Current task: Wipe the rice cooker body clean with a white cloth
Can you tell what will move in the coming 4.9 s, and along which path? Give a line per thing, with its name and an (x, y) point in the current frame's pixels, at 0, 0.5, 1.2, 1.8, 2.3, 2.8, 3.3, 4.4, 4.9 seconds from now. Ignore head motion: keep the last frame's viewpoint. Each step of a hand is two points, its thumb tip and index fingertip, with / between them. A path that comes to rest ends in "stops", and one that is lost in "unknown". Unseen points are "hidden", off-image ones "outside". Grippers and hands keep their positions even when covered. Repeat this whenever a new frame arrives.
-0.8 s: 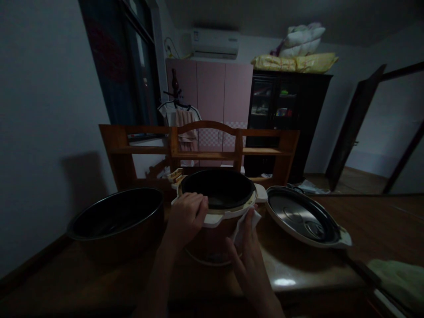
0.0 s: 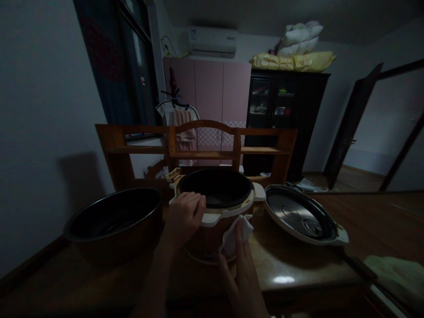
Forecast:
white cloth: (237, 234) (237, 234) (237, 233) (237, 232) (246, 218) (245, 219) (242, 223) stops
right hand: (225, 253)/(240, 226) (224, 256)/(239, 228) (223, 256)/(238, 227) (224, 255)/(239, 228) (230, 237)/(247, 211) (229, 239)/(245, 213) (226, 246)/(243, 219) (225, 251)/(240, 222) (224, 247)/(242, 220)

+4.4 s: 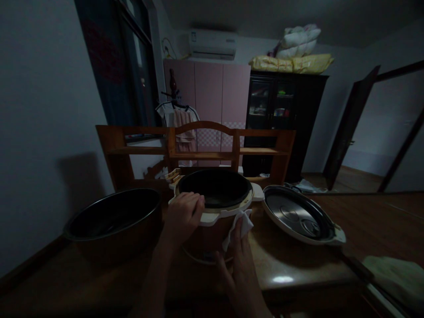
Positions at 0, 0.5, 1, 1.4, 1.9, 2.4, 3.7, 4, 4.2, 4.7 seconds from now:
white cloth: (238, 227) (239, 226) (240, 223) (238, 227) (240, 226) (244, 220) hidden (241, 229) (245, 224) (248, 235)
right hand: (222, 251)/(238, 222) (222, 247)/(240, 220) (223, 241)/(242, 215) (221, 247)/(240, 220) (224, 243)/(242, 218) (227, 237)/(247, 213) unknown

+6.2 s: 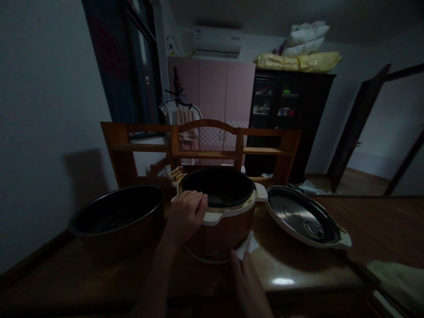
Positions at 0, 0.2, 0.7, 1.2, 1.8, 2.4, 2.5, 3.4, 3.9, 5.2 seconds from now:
white cloth: (248, 246) (239, 252) (249, 219) (226, 222) (223, 231) (218, 239) (217, 239) (203, 259) (224, 270) (242, 224)
right hand: (232, 273)/(231, 253) (234, 270)/(239, 244) (234, 236)/(249, 212) (211, 255)/(225, 218) (211, 256)/(221, 223) (210, 270)/(213, 236) (208, 272)/(211, 237) (201, 285)/(190, 260) (222, 291)/(208, 282) (231, 244)/(245, 216)

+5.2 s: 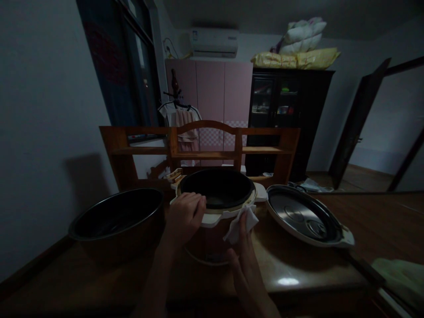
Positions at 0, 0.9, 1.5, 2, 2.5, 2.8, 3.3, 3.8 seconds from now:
white cloth: (241, 224) (235, 228) (238, 227) (241, 227) (252, 219) (241, 228) stops
right hand: (230, 246)/(244, 216) (225, 255)/(238, 222) (226, 247)/(240, 219) (230, 244)/(243, 216) (241, 234)/(253, 211) (228, 251)/(245, 220) stops

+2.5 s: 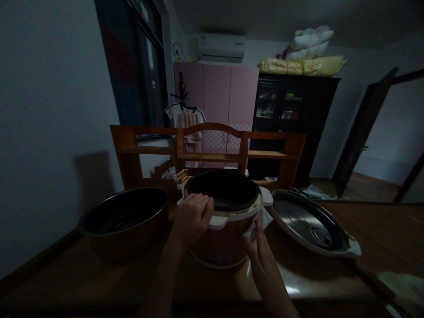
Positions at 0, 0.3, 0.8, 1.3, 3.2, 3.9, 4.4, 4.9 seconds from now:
white cloth: (258, 223) (248, 231) (247, 231) (247, 232) (262, 232) (259, 239) (255, 247) (250, 255)
right hand: (248, 237)/(260, 215) (235, 254)/(251, 224) (234, 252)/(250, 223) (234, 251)/(251, 223) (252, 241)/(248, 239) (251, 246)/(246, 240) unknown

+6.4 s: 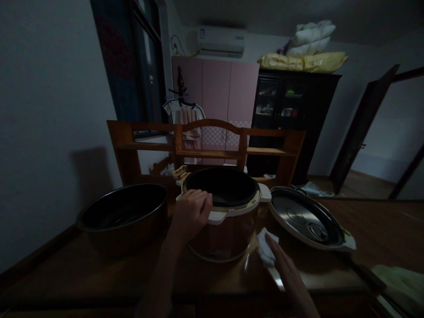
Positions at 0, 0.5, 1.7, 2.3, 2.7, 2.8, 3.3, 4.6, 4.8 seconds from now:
white cloth: (266, 246) (253, 242) (253, 184) (254, 186) (250, 196) (249, 201) (272, 183) (266, 184) (267, 185)
right hand: (273, 245)/(264, 235) (250, 248)/(248, 237) (258, 186)/(249, 183) (263, 191)/(251, 188) (262, 210)/(245, 200) (266, 214)/(247, 207) (283, 179)/(272, 174) (269, 184)/(269, 200) (272, 188)/(273, 205)

